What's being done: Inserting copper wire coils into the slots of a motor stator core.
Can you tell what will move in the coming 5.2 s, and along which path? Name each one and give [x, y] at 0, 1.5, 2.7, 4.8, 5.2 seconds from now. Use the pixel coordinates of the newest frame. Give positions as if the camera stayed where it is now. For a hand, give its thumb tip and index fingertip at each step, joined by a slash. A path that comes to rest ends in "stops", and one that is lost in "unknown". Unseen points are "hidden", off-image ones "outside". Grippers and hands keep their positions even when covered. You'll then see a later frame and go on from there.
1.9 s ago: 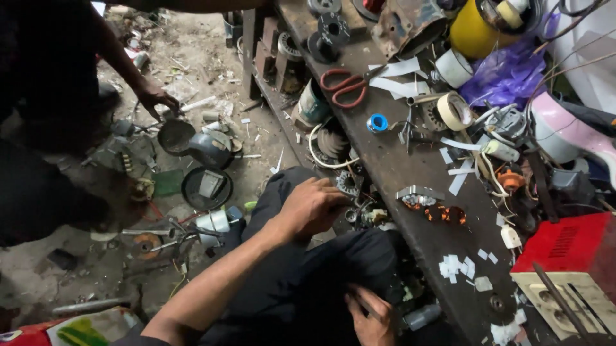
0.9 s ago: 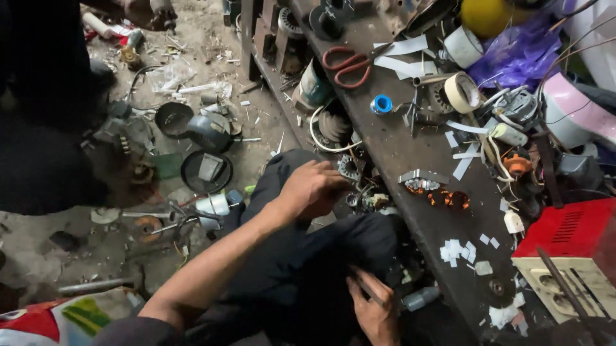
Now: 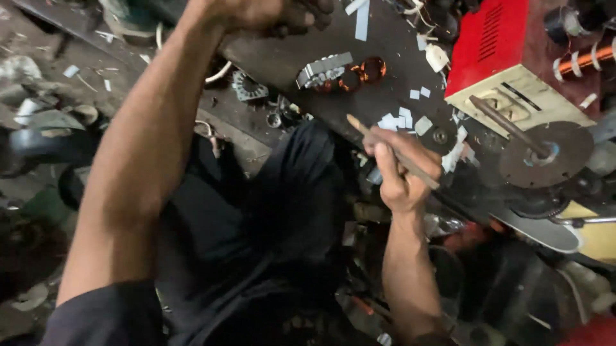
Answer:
thin wooden stick tool: [393, 152] [351, 115] [340, 123] hidden hidden
left hand: [300, 35]/[335, 23] [306, 58]/[339, 53] [308, 63]/[337, 58] unknown
right hand: [379, 139]/[368, 131] [340, 103]/[337, 92] [333, 107]/[333, 103] [343, 192]/[341, 186] [361, 127]/[378, 113]

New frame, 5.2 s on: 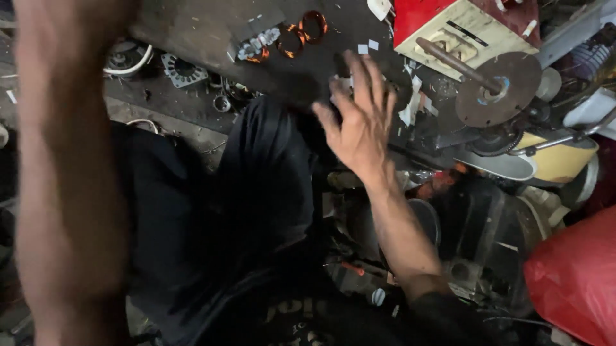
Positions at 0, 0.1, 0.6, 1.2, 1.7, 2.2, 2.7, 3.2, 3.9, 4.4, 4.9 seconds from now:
small white insulation paper piece: hidden hidden [333, 111] [305, 118] [298, 115] [300, 126] [299, 129] [299, 132] [278, 88] [264, 58] [256, 59]
left hand: [258, 39]/[271, 25] [266, 66]/[275, 58] [319, 128]/[319, 120] [300, 117]/[299, 123] [293, 115]/[293, 124] [311, 137]/[302, 121] [305, 137]/[299, 123] [304, 139]/[304, 126] [290, 116]/[288, 115] [231, 50]/[241, 42] [232, 52]/[243, 40]
right hand: [316, 102]/[331, 84] [310, 109]/[319, 93] [334, 113]/[338, 107] [305, 122]/[305, 112] [304, 123]/[301, 112] [301, 131]/[305, 124] [297, 131]/[296, 129] [293, 135]/[302, 131] [291, 119]/[290, 117] [274, 63]/[273, 65] [263, 69]/[260, 61]

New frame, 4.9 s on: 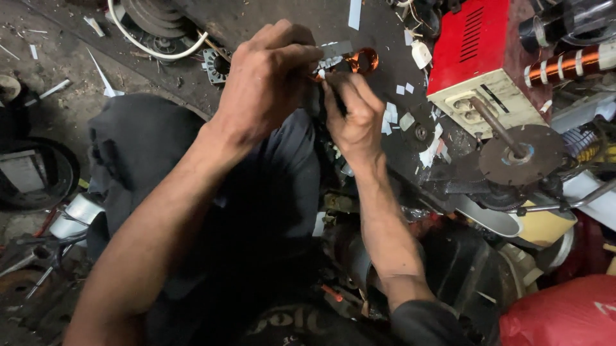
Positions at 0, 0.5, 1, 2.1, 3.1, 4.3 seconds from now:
left hand: [306, 62]/[322, 55] [302, 63]/[321, 54] [296, 65]/[321, 57] [295, 60]/[318, 57] [301, 67]/[319, 61] [304, 68]/[308, 67]
right hand: [326, 83]/[323, 76] [323, 80]/[323, 77] [324, 78]/[326, 80] [319, 80]/[314, 69] [324, 83]/[327, 77] [319, 70]/[333, 72]

